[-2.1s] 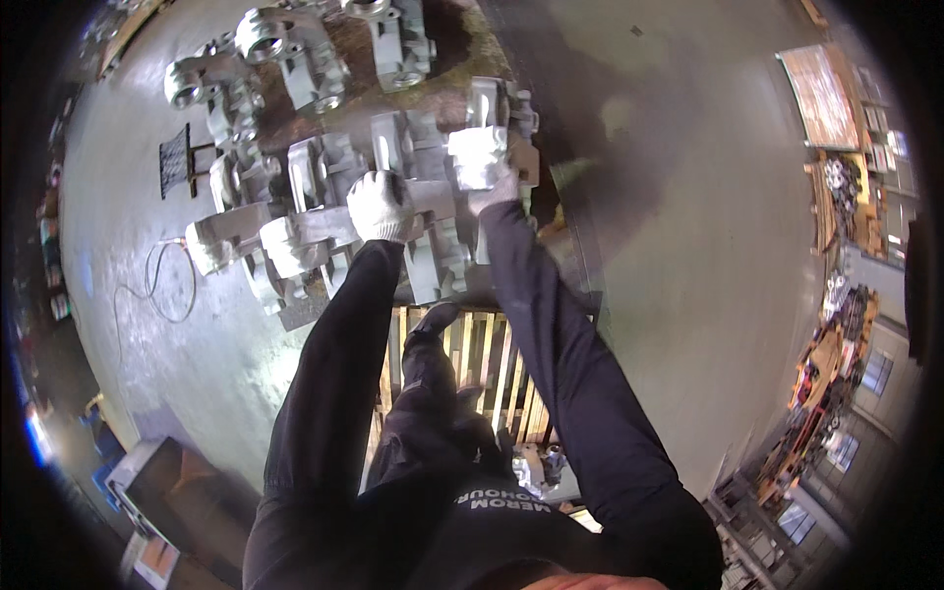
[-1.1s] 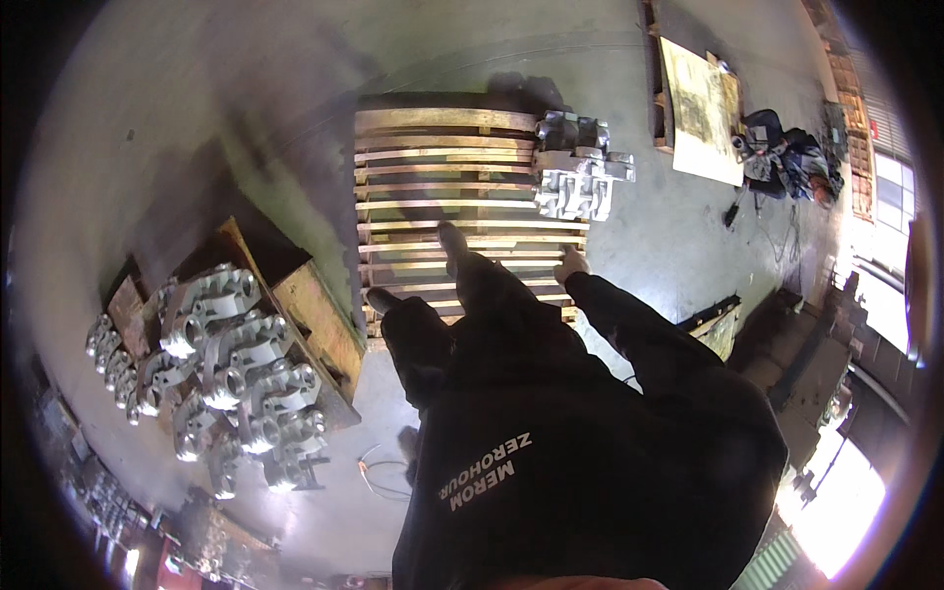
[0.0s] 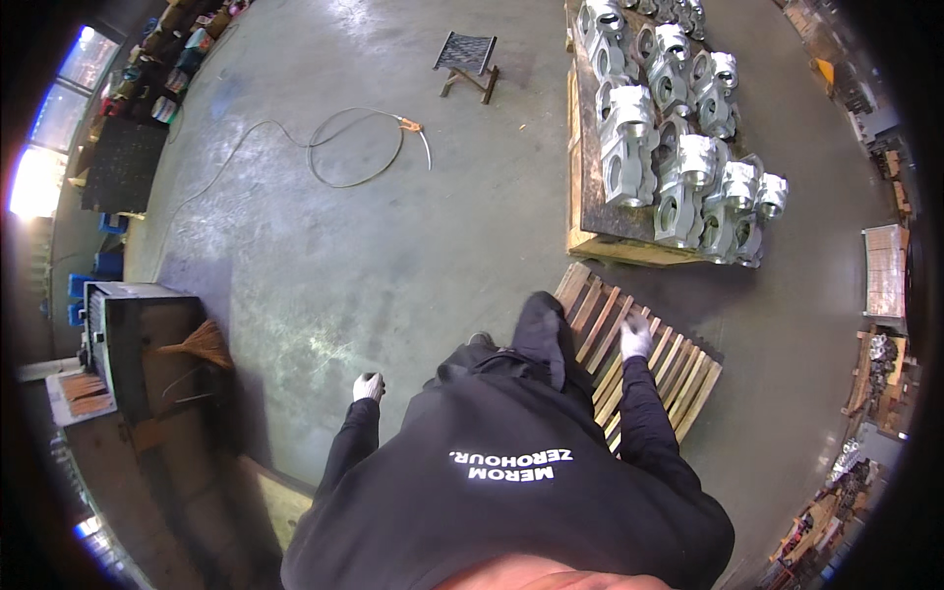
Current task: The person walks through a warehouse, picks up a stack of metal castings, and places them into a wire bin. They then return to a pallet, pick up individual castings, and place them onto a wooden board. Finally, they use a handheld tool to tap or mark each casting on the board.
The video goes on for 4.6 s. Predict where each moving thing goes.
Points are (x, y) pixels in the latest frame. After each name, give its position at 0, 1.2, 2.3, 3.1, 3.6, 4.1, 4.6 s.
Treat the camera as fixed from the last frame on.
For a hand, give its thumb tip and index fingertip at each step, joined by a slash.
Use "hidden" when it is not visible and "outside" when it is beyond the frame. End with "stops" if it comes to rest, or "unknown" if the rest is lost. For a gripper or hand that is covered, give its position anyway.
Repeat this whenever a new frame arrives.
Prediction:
orange air blow gun with hose: (410, 125) (410, 125) (410, 125) (410, 125) (401, 113) (371, 71) (364, 33)
left hand: (379, 373)/(381, 374) (256, 194)/(258, 202) (367, 44)/(370, 47) (371, 69)/(373, 71) (366, 59)/(369, 61) (344, 11)/(343, 13) (336, 4)/(336, 6)
right hand: (623, 322)/(634, 317) (426, 115)/(434, 117) (394, 94)/(395, 99) (411, 119)/(414, 135) (399, 114)/(399, 116) (374, 75)/(379, 84) (370, 38)/(370, 45)

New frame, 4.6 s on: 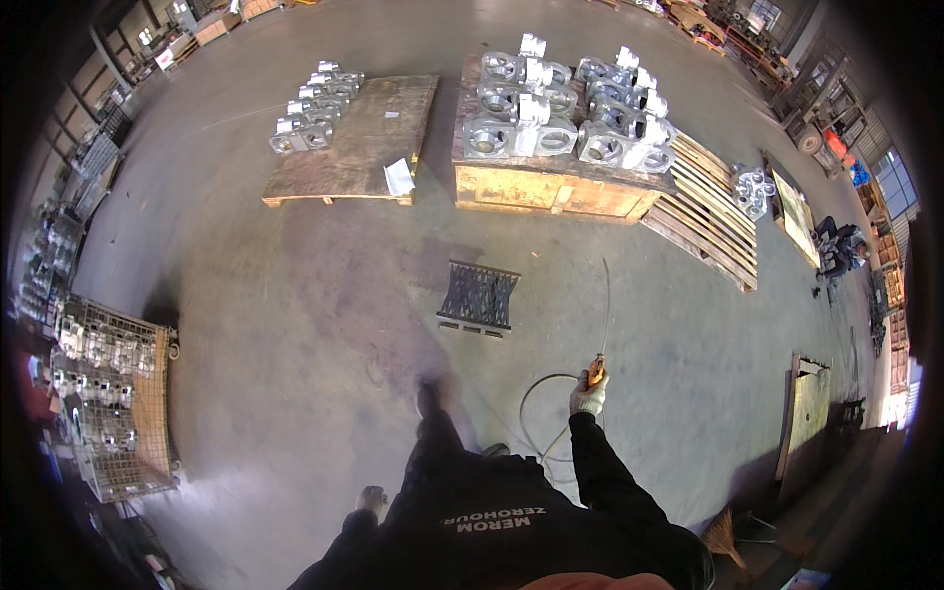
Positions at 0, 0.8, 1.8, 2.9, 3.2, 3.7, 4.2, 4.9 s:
orange air blow gun with hose: (596, 370) (523, 218) (475, 189) (474, 151) (485, 144) (474, 171) (506, 176) (553, 162)
left hand: (381, 490)/(379, 490) (269, 326)/(273, 326) (270, 255)/(273, 257) (294, 216)/(295, 217) (298, 223)/(293, 227) (288, 220)/(287, 222) (287, 196)/(288, 195) (293, 179)/(293, 182)
right hand: (584, 369)/(598, 364) (500, 217)/(517, 216) (464, 189)/(482, 188) (467, 147)/(482, 146) (474, 146)/(487, 145) (468, 169)/(483, 172) (501, 174)/(513, 181) (545, 159)/(553, 169)

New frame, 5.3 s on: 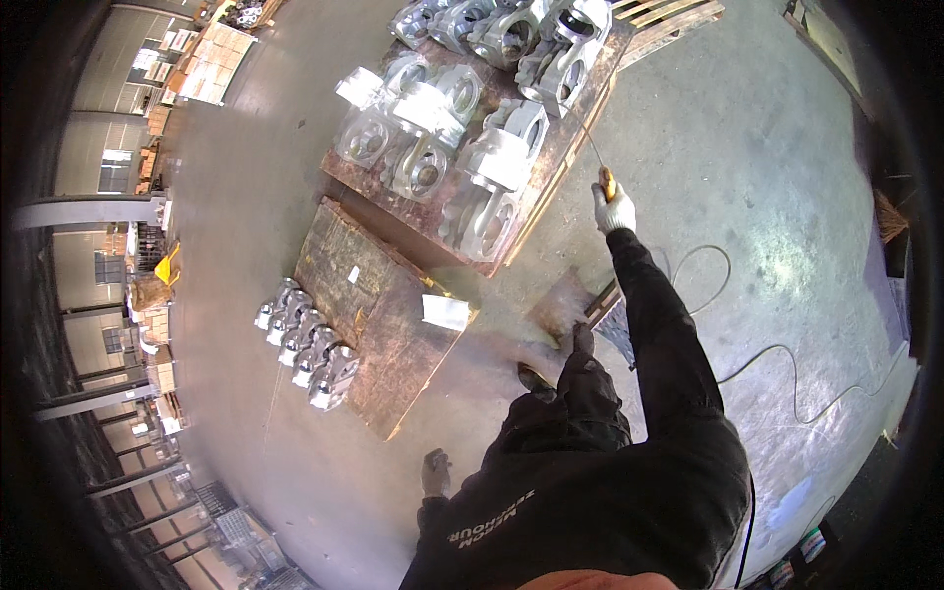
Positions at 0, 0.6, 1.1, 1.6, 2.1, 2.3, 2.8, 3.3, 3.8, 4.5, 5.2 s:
orange air blow gun with hose: (606, 183) (620, 190) (560, 276) (543, 278) (454, 233) (449, 229) (498, 127) (501, 105) (506, 97) (469, 190) (626, 126)
left hand: (442, 456)/(440, 451) (434, 420)/(435, 416) (424, 407)/(426, 406) (422, 393)/(425, 392) (440, 420)/(440, 419) (449, 430)/(449, 428) (441, 405)/(443, 403) (451, 423)/(454, 422) (445, 416)/(447, 414) (465, 412)/(468, 410) (471, 408)/(468, 403)
right hand: (587, 192)/(599, 191) (600, 200)/(617, 194) (554, 275)/(571, 256) (532, 300)/(543, 279) (456, 234)/(462, 213) (454, 228)/(463, 209) (497, 130)/(507, 123) (501, 114)/(504, 107) (500, 112)/(509, 98) (468, 193)/(469, 175) (607, 148)/(625, 137)

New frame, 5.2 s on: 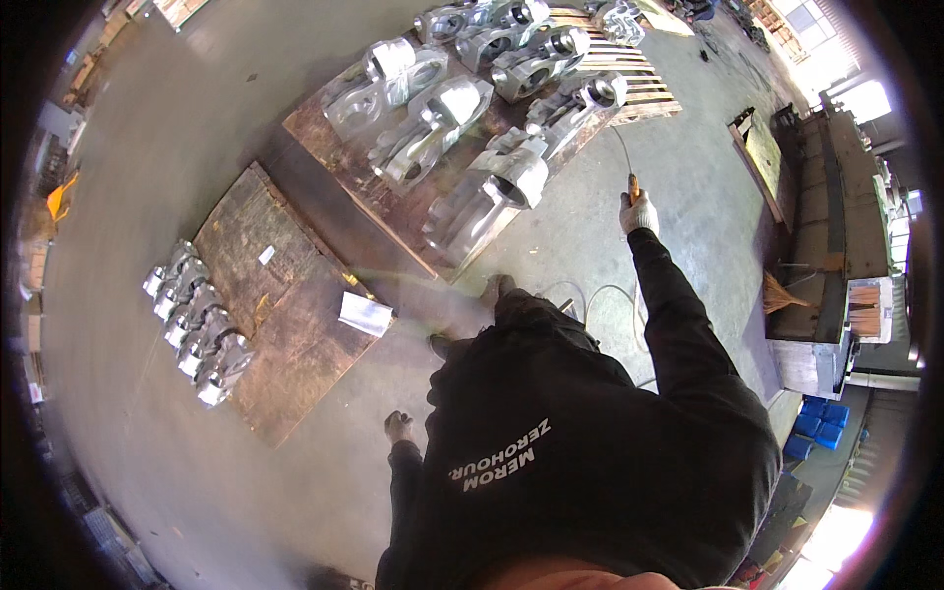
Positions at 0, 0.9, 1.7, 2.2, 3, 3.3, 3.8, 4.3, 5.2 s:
orange air blow gun with hose: (633, 187) (621, 159) (637, 198) (639, 188) (640, 147) (651, 148) (644, 155) (649, 169) (618, 96)
left hand: (404, 416)/(401, 410) (457, 351)/(451, 350) (437, 342)/(435, 346) (437, 324)/(434, 326) (496, 277)/(492, 279) (506, 278)/(499, 280) (500, 284)/(492, 289) (466, 294)/(465, 297) (468, 325)/(464, 326)
right hand: (614, 198)/(626, 194) (623, 162)/(629, 159) (637, 198)/(644, 192) (629, 198)/(635, 192) (639, 151)/(640, 152) (646, 149)/(648, 152) (645, 155)/(646, 160) (639, 173)/(642, 176) (622, 103)/(627, 97)

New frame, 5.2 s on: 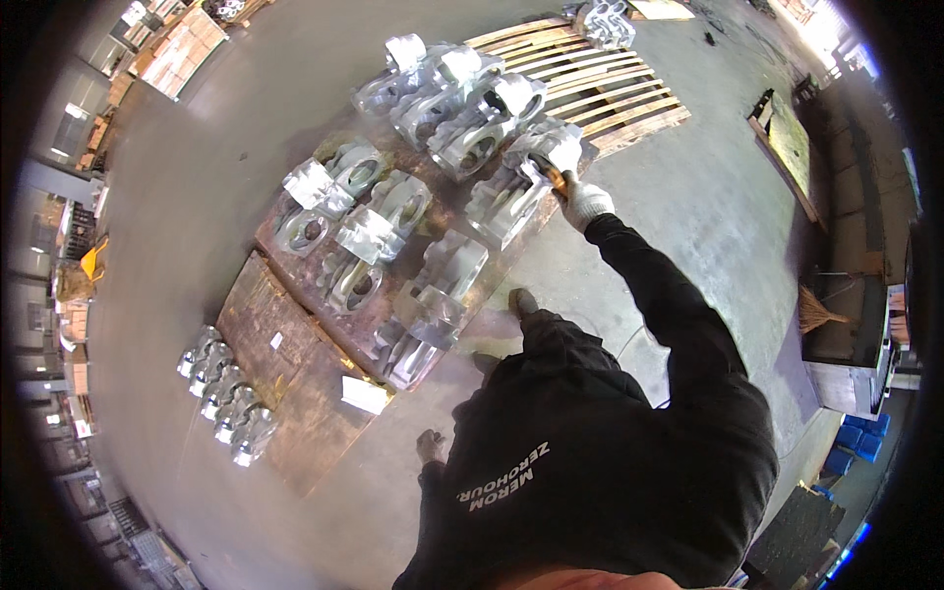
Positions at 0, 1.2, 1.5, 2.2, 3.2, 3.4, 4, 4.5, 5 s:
orange air blow gun with hose: (556, 178) (581, 135) (588, 115) (592, 120) (499, 147) (485, 135) (472, 129) (479, 146) (475, 105)
left hand: (430, 428)/(429, 427) (440, 430)/(439, 430) (442, 420)/(441, 422) (434, 431)/(434, 432) (429, 460)/(430, 459) (433, 463)/(434, 463) (429, 462)/(429, 460) (434, 451)/(436, 450) (434, 451)/(435, 450)
right hand: (560, 188)/(570, 175) (583, 136)/(589, 130) (580, 126)/(587, 120) (578, 130)/(588, 128) (491, 169)/(505, 155) (477, 146)/(493, 138) (465, 138)/(479, 135) (477, 154)/(491, 144) (474, 112)/(488, 103)

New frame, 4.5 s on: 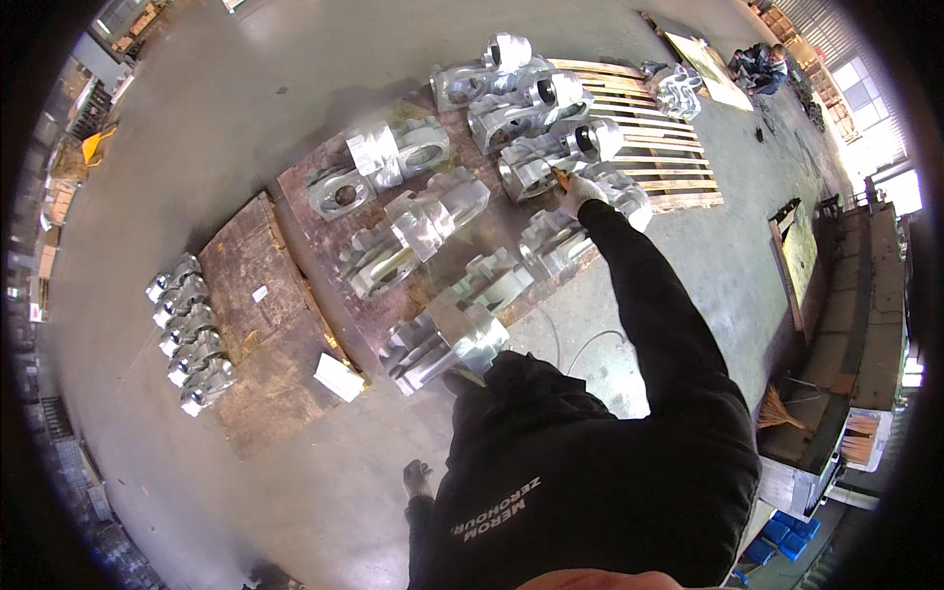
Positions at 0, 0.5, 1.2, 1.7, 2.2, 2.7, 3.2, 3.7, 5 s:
orange air blow gun with hose: (562, 178) (570, 136) (611, 137) (621, 117) (618, 110) (604, 100) (600, 98) (577, 76) (574, 65)
left hand: (414, 461)/(414, 459) (414, 461)/(414, 460) (442, 445)/(439, 445) (440, 446)/(437, 448) (440, 429)/(439, 430) (444, 444)/(441, 446) (444, 426)/(441, 427) (443, 419)/(442, 420) (458, 421)/(457, 422)
right hand: (559, 186)/(573, 181) (567, 143)/(581, 139) (609, 143)/(616, 140) (618, 122)/(625, 124) (608, 115)/(615, 120) (597, 104)/(602, 111) (596, 102)/(601, 107) (570, 78)/(575, 84) (561, 67)/(569, 73)

